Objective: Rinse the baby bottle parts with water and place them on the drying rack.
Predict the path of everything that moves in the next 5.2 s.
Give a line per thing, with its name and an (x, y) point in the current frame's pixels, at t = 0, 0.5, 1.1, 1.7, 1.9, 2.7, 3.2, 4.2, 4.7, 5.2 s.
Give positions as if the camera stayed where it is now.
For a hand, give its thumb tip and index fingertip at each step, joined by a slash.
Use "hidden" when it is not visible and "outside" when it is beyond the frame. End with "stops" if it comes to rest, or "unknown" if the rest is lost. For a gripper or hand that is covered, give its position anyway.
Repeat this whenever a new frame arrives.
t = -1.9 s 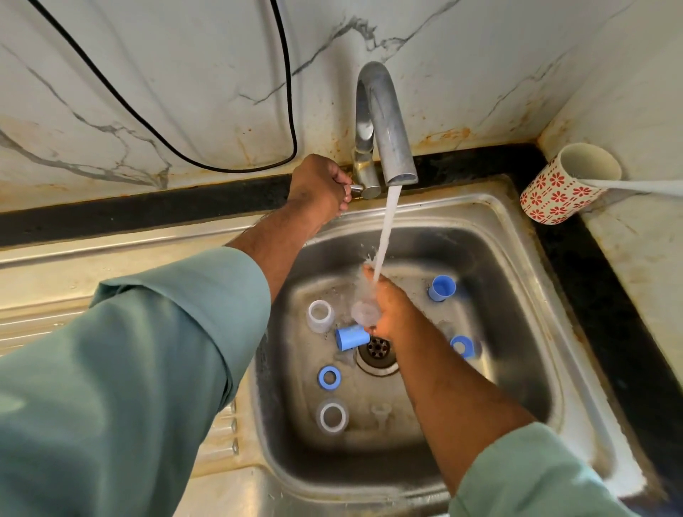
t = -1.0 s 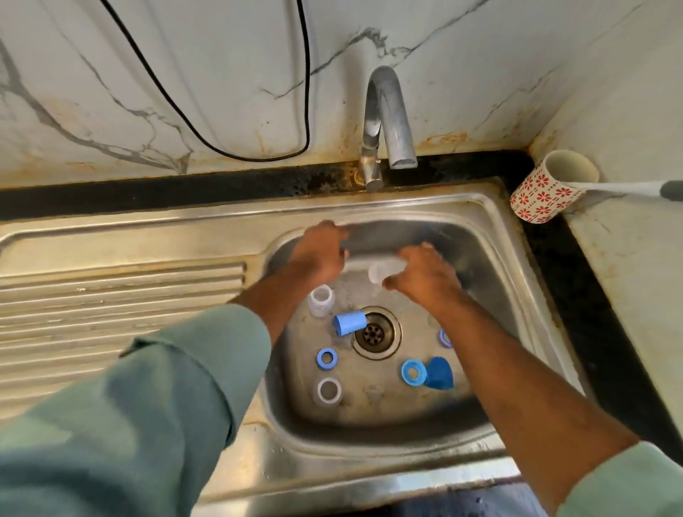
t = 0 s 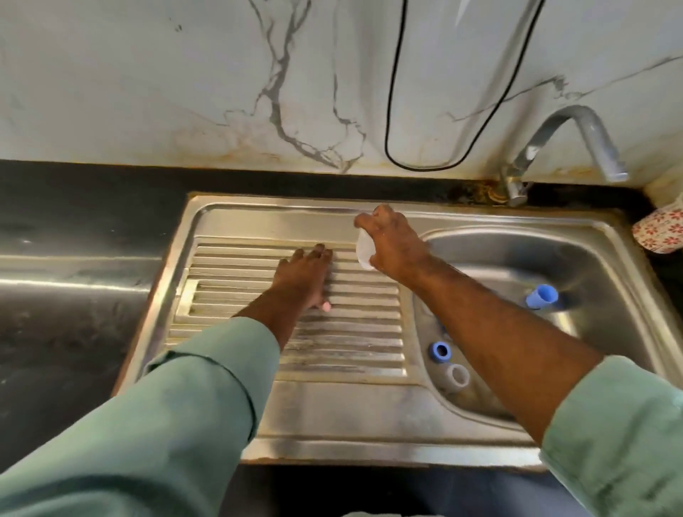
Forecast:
clear baby bottle: (441, 297) (441, 297) (441, 297) (441, 297) (441, 295) (533, 255) (505, 265) (481, 286) (484, 274) (491, 281)
left hand: (325, 309)/(327, 249) (324, 310)/(325, 255) (322, 307)/(321, 261) (443, 312)/(448, 286) (445, 291)/(443, 275) (548, 182)/(531, 179) (513, 184)/(502, 180) (503, 186)/(496, 179) (531, 180)/(517, 169) (521, 167)/(504, 167)
right hand: (373, 259)/(357, 222) (358, 263)/(349, 214) (355, 264)/(361, 203) (481, 315)/(487, 288) (450, 309)/(454, 274) (541, 250)/(549, 233) (508, 261)/(513, 244) (493, 260)/(492, 269) (502, 250)/(491, 257) (493, 258)/(485, 256)

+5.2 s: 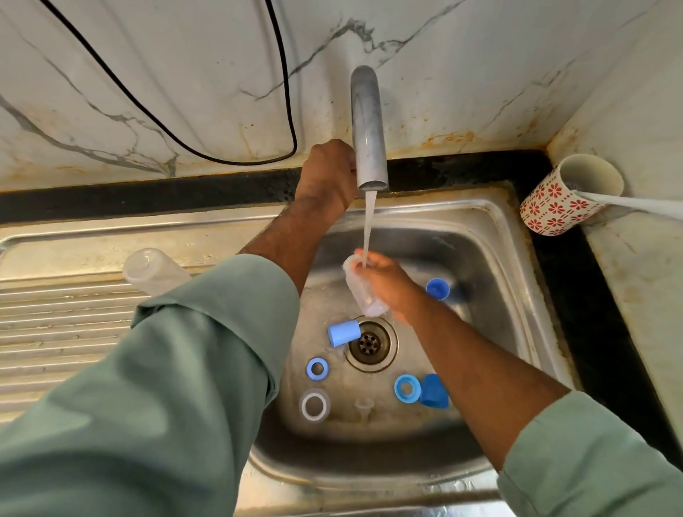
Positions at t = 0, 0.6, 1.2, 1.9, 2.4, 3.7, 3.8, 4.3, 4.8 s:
clear baby bottle: (365, 286) (351, 274) (363, 273) (348, 291) (356, 287) (360, 298) (360, 305) (363, 299) (357, 301)
left hand: (345, 153)/(336, 153) (352, 169)/(344, 157) (352, 163)/(344, 151) (352, 166)/(342, 150) (340, 174)/(334, 164) (344, 178)/(338, 169) (344, 177)/(337, 169) (335, 179)/(332, 176) (341, 182)/(337, 168)
right hand: (350, 265)/(349, 260) (349, 251)/(340, 260) (355, 266)/(354, 270) (345, 292)/(353, 270) (355, 305)/(341, 266) (340, 308)/(363, 282) (346, 294)/(361, 276) (362, 316)/(367, 276) (344, 310)/(364, 279)

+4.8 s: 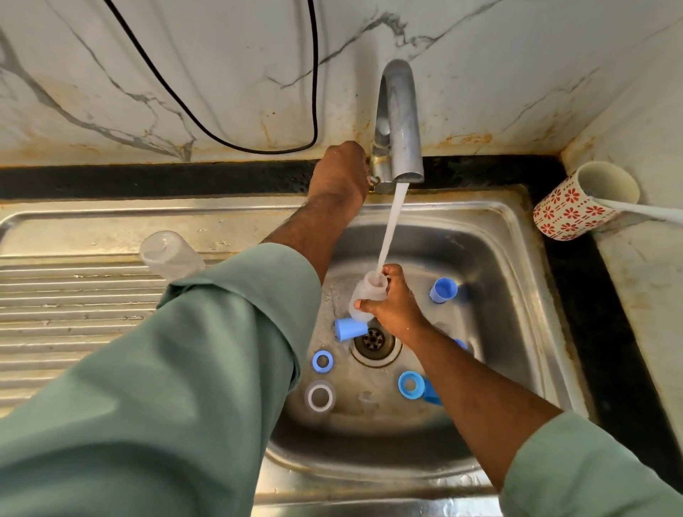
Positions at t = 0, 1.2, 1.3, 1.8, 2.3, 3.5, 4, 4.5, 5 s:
clear baby bottle: (368, 295) (402, 286) (395, 296) (415, 278) (425, 332) (91, 275) (95, 269) (100, 257) (100, 257)
left hand: (360, 176)/(357, 162) (339, 279)/(345, 271) (347, 298)/(347, 285) (324, 320)/(329, 281) (305, 325)/(309, 310) (111, 363)/(104, 287) (111, 363)/(109, 294) (167, 364)/(188, 344) (293, 362)/(300, 334)
right hand: (354, 304)/(375, 274) (397, 264)/(386, 276) (391, 275)/(380, 292) (392, 260)/(406, 253) (398, 311)/(406, 287) (106, 284)/(74, 257) (102, 289)/(67, 239) (192, 323)/(196, 270) (322, 421)/(299, 380)

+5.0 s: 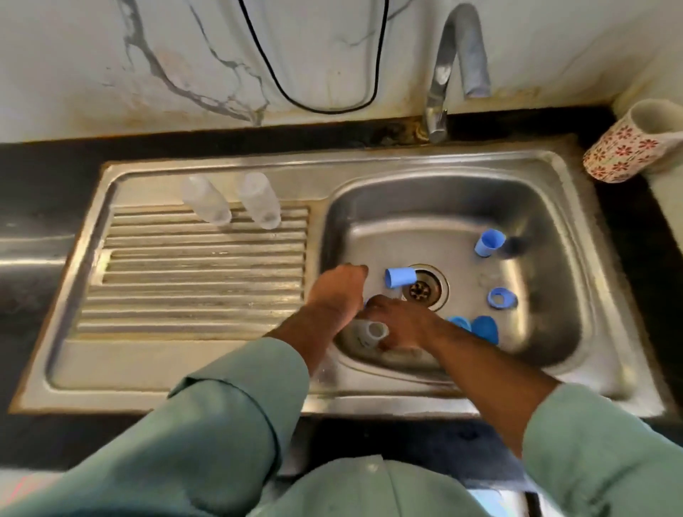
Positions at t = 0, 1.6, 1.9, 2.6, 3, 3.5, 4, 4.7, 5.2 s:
clear baby bottle with blue print: (374, 333) hidden (411, 231) (426, 230) (414, 223) (420, 230) (419, 252) (420, 219) (404, 228)

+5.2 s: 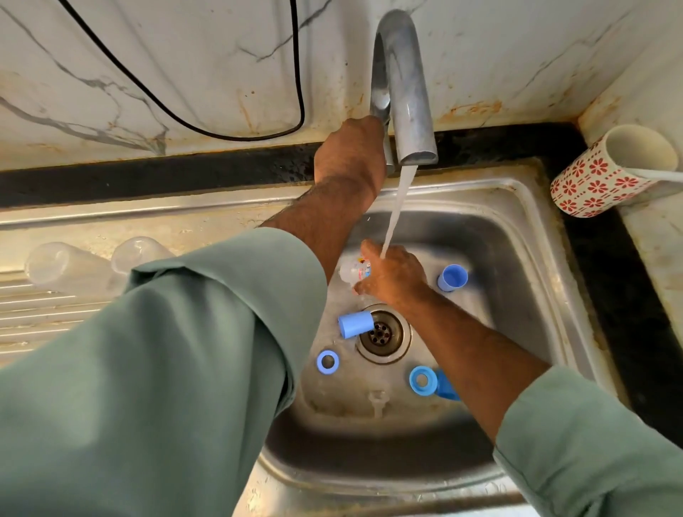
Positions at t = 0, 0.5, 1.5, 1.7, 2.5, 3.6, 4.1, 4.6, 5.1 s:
clear baby bottle with blue print: (356, 270) (379, 268) (370, 271) (379, 268) (372, 278) (402, 288) (326, 301) outside (12, 292)
left hand: (382, 148)/(369, 128) (380, 151)/(370, 132) (378, 149)/(369, 133) (379, 150)/(370, 135) (381, 165)/(382, 158) (313, 353)/(312, 321) (153, 389)/(157, 349) (34, 402)/(37, 328) (44, 394)/(41, 314)
right hand: (354, 287)/(363, 246) (379, 261)/(384, 252) (358, 284)/(369, 252) (364, 285)/(380, 253) (362, 281)/(377, 252) (398, 323)/(408, 295) (302, 279)/(310, 283) outside (12, 303)/outside

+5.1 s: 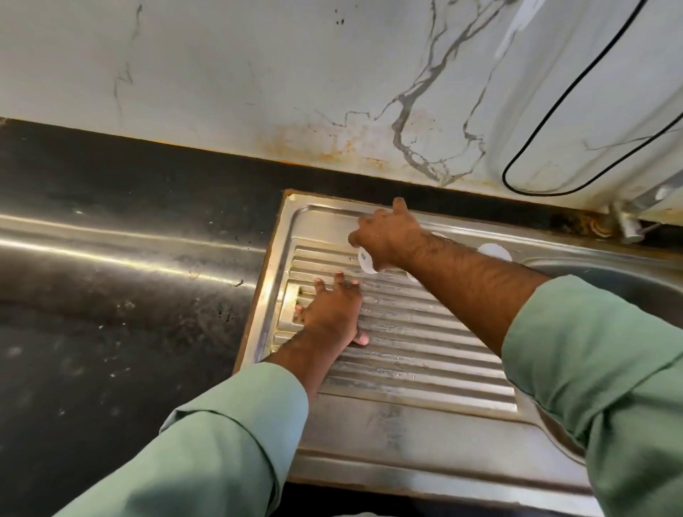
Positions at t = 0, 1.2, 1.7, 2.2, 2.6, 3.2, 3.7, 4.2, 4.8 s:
blue bottle screw ring: (520, 380) (520, 380) (520, 380) (514, 378) (591, 346) (607, 309) (585, 311) (599, 303) (591, 310)
chrome tap handle: (627, 224) (627, 224) (627, 224) (627, 224) (627, 224) (618, 222) (609, 221) (607, 221) (617, 222)
left hand: (362, 343)/(354, 281) (546, 381)/(557, 351) (569, 385)/(559, 374) (532, 340)/(525, 332) (625, 253)/(606, 238) (643, 227)/(650, 235) (643, 222)/(639, 223) (645, 223)/(639, 216) (676, 221)/(635, 224)
right hand: (380, 267)/(356, 241) (645, 353)/(638, 351) (646, 391)/(632, 392) (534, 391)/(504, 369) (600, 349)/(588, 331) (618, 295)/(608, 299) (590, 295)/(582, 295) (606, 285)/(601, 297) (607, 286)/(590, 301)

